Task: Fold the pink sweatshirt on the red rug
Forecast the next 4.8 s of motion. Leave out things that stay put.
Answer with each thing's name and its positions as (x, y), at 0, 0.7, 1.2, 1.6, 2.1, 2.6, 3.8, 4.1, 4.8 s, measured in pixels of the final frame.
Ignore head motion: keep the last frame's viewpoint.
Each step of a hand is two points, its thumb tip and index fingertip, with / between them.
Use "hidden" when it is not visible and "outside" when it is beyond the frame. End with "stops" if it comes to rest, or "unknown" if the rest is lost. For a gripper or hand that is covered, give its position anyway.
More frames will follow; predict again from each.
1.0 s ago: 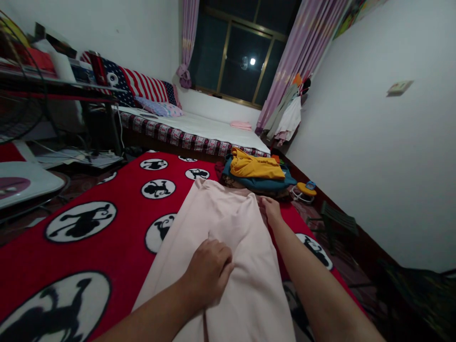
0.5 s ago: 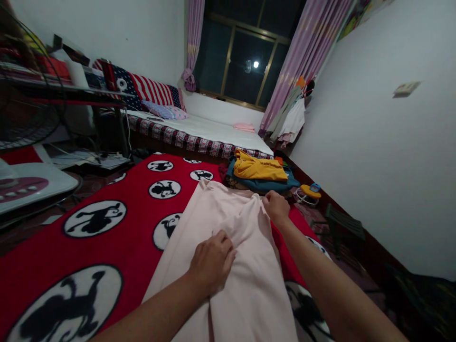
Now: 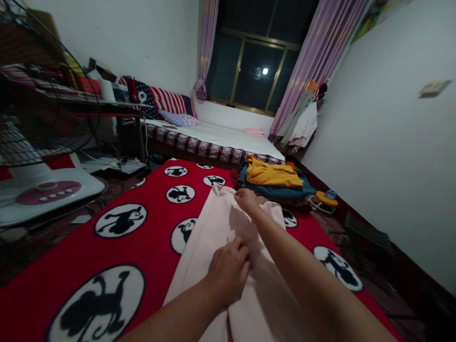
pink sweatshirt: (232, 256) (229, 256) (232, 274) (233, 296) (238, 300) outside (242, 282) (247, 285) (237, 270)
left hand: (248, 263)/(249, 263) (224, 237)/(224, 218) (219, 233)/(219, 217) (210, 242)/(213, 232) (162, 341)/outside outside (195, 271)/(195, 241) (246, 270)/(255, 241) (205, 252)/(203, 228)

